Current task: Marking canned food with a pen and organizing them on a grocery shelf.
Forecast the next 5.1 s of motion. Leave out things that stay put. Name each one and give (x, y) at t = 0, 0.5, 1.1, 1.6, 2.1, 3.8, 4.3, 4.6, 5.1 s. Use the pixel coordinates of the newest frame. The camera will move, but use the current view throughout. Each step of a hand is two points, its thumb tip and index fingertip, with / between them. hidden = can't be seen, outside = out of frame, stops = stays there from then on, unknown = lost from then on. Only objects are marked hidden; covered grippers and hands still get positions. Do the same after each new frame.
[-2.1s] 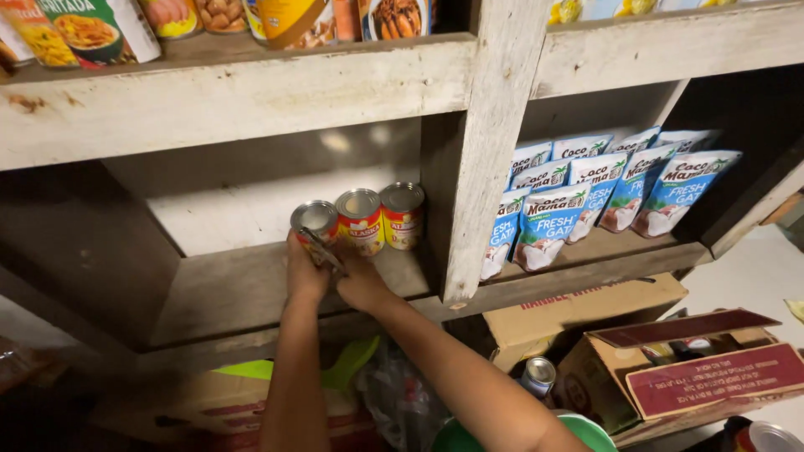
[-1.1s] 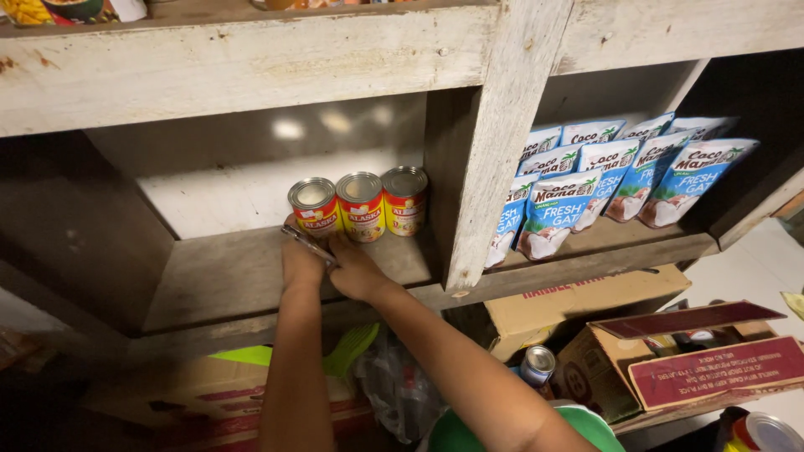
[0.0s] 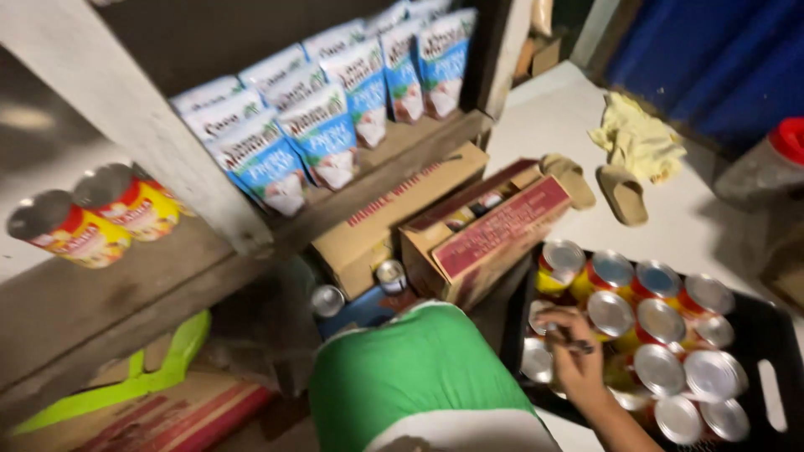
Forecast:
marking pen: (568, 340) (621, 375) (555, 420) (556, 375) (560, 371) (553, 417) (662, 287) (646, 293) (663, 315)
white roll of price stickers: hidden hidden (484, 386) (489, 362) (481, 356) (474, 366) hidden hidden hidden
right hand: (547, 333)/(538, 323) (593, 355)/(588, 344) (526, 427)/(510, 388) (504, 382)/(513, 384) (506, 385)/(494, 372) (521, 388)/(526, 375) (615, 301)/(620, 294) (608, 288)/(621, 280) (620, 304)/(625, 293)

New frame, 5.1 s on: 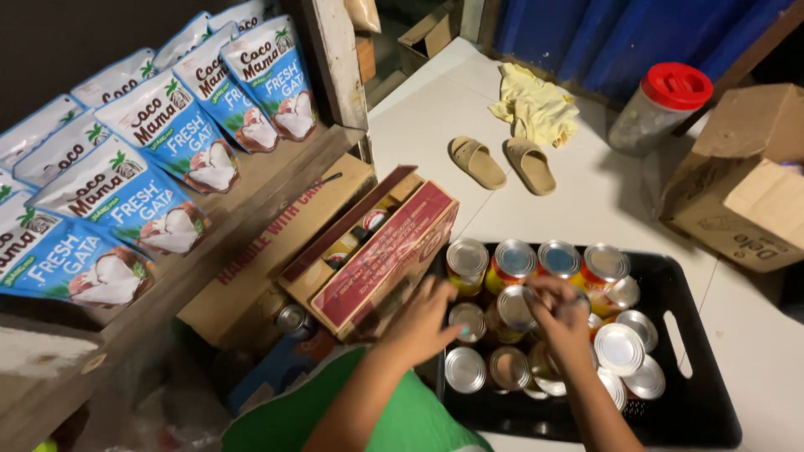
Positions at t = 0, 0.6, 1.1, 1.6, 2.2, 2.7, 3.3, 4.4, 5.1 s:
red and yellow Alaska milk can: (466, 266) (476, 279) (473, 384) (423, 388) (402, 400) (399, 408) (393, 420) (387, 419) (332, 421)
marking pen: (569, 303) (584, 350) (541, 352) (502, 415) (508, 415) (478, 363) (382, 427) (417, 375) (383, 381)
left hand: (462, 329)/(451, 299) (483, 297)/(474, 250) (462, 411)/(465, 300) (428, 382)/(370, 333) (338, 387)/(392, 364) (375, 407)/(372, 366) (368, 397)/(362, 363) (350, 400)/(349, 367) (286, 438)/(279, 404)
right hand: (528, 300)/(531, 287) (543, 337)/(559, 303) (523, 416)/(509, 290) (444, 433)/(504, 327) (439, 423)/(467, 347) (429, 375)/(421, 369) (396, 429)/(381, 408) (381, 394)/(373, 369) (366, 414)/(353, 416)

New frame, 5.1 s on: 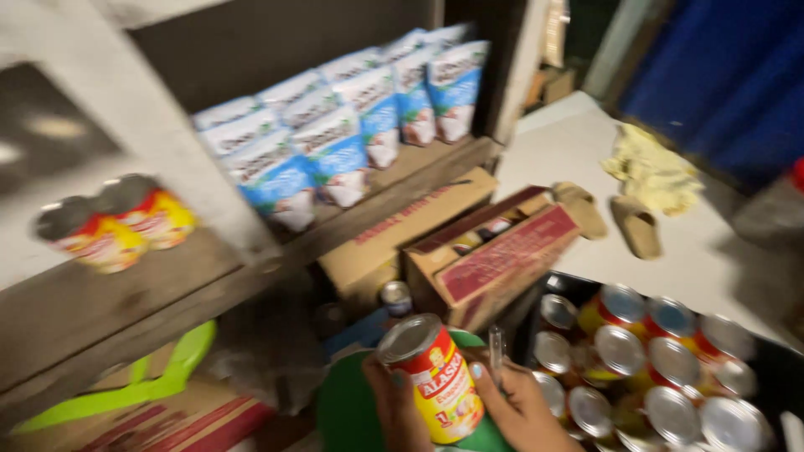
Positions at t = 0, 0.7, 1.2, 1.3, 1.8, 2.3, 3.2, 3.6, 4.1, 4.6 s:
red and yellow Alaska milk can: (433, 378) (262, 346) (97, 293) (78, 286) (32, 261) (50, 250) (45, 252) (42, 252) (27, 239) hidden
marking pen: (496, 355) (340, 302) (156, 265) (135, 259) (63, 265) (66, 280) (61, 285) (57, 284) (277, 355) (536, 439)
left hand: (405, 372)/(392, 348) (302, 361)/(230, 360) (149, 311)/(62, 305) (122, 303)/(39, 297) (84, 283)/(12, 274) (91, 284)/(32, 264) (96, 285)/(24, 263) (96, 284)/(23, 264) (129, 300)/(85, 282) outside
right hand: (478, 377)/(460, 377) (322, 337)/(308, 333) (167, 292)/(171, 295) (144, 288)/(144, 287) (92, 290)/(84, 252) (106, 297)/(97, 251) (103, 302)/(92, 259) (96, 298)/(88, 257) (239, 345)/(191, 317) (517, 391)/(511, 380)

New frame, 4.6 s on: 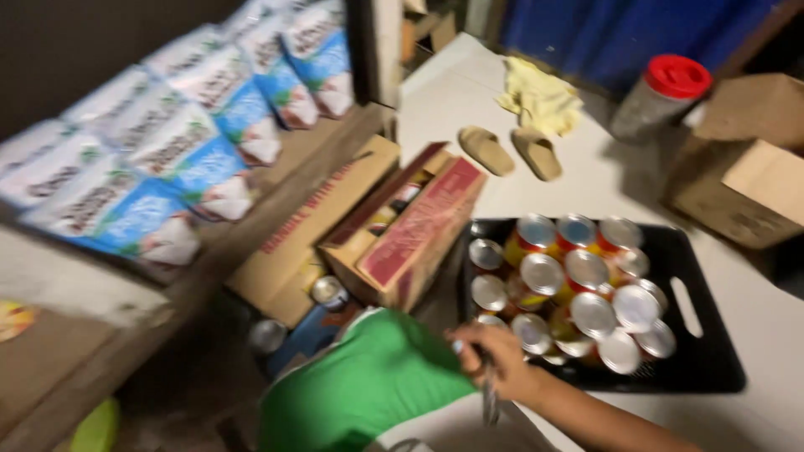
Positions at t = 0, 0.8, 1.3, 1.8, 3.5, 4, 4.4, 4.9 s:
red and yellow Alaska milk can: (538, 279) (538, 279) (538, 279) (538, 279) (538, 279) (543, 267) (558, 275) (536, 286)
marking pen: (487, 383) (505, 419) (534, 425) (509, 419) (664, 272) (684, 290) (681, 292) (639, 270)
white roll of price stickers: hidden (427, 451) (431, 395) (431, 391) hidden hidden hidden hidden
left hand: outside/(374, 438) outside/(417, 433) (392, 405)/(404, 390) (418, 405)/(425, 386) (477, 383)/(471, 349) (538, 295)/(525, 246) (566, 297)/(553, 249) (570, 301)/(513, 261)
right hand: (462, 343)/(454, 334) (490, 394)/(472, 368) (487, 427)/(468, 381) (469, 414)/(451, 372) (603, 273)/(599, 270) (627, 292)/(632, 279) (625, 290)/(630, 274) (601, 292)/(601, 290)

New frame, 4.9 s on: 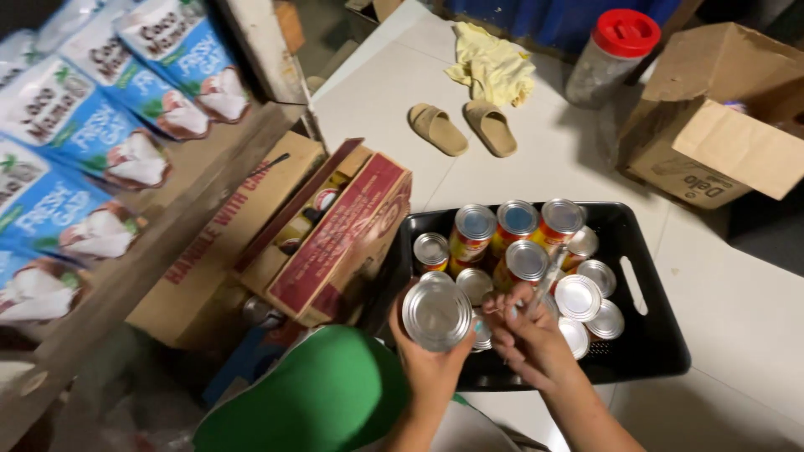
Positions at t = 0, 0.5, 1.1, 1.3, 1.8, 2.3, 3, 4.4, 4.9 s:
red and yellow Alaska milk can: (436, 316) (417, 366) (371, 340) (371, 341) (368, 342) (370, 345) (375, 348) outside outside
marking pen: (548, 279) (489, 293) (440, 305) (429, 302) (421, 319) (399, 305) (406, 299) outside outside
left hand: (477, 327)/(411, 290) (445, 398)/(386, 332) (340, 344)/(345, 313) (338, 346)/(346, 312) (365, 348)/(344, 312) (363, 345)/(343, 316) (349, 350)/(342, 319) outside outside
right hand: (511, 310)/(513, 306) (483, 323)/(474, 314) (393, 328)/(391, 326) (384, 333)/(385, 327) (378, 337)/(380, 333) (371, 335)/(379, 305) (386, 315)/(387, 305) outside outside

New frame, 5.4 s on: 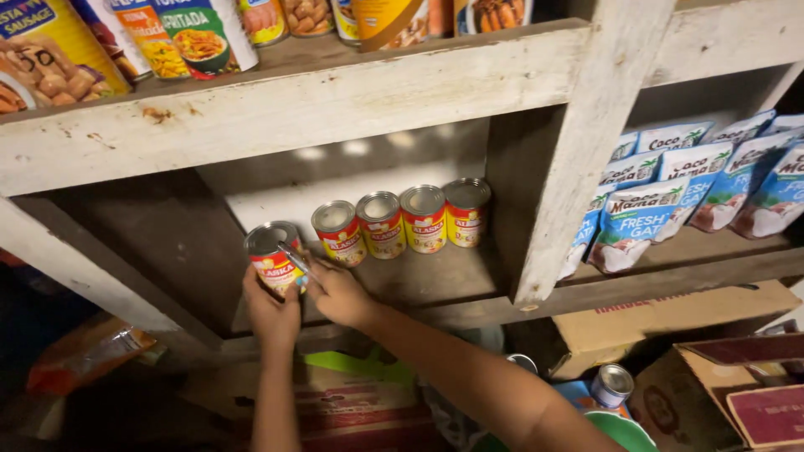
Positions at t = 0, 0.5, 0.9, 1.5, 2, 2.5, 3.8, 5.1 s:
red and yellow Alaska milk can: (278, 259) (289, 240) (293, 237) (293, 235) (293, 234) (293, 237) (295, 240) (310, 241)
marking pen: (297, 261) (302, 254) (302, 255) (307, 248) (307, 251) (328, 238) (403, 234) (610, 398)
left hand: (294, 283)/(255, 262) (302, 266)/(271, 245) (304, 265)/(276, 243) (308, 261)/(276, 241) (309, 260)/(279, 246) (310, 261)/(279, 246) (310, 264)/(278, 249) (329, 275)/(259, 269)
right hand: (310, 280)/(305, 255) (319, 273)/(312, 242) (321, 277)/(314, 243) (322, 267)/(323, 263) (322, 270)/(318, 262) (342, 257)/(349, 244) (417, 254)/(423, 248) (599, 394)/(594, 376)

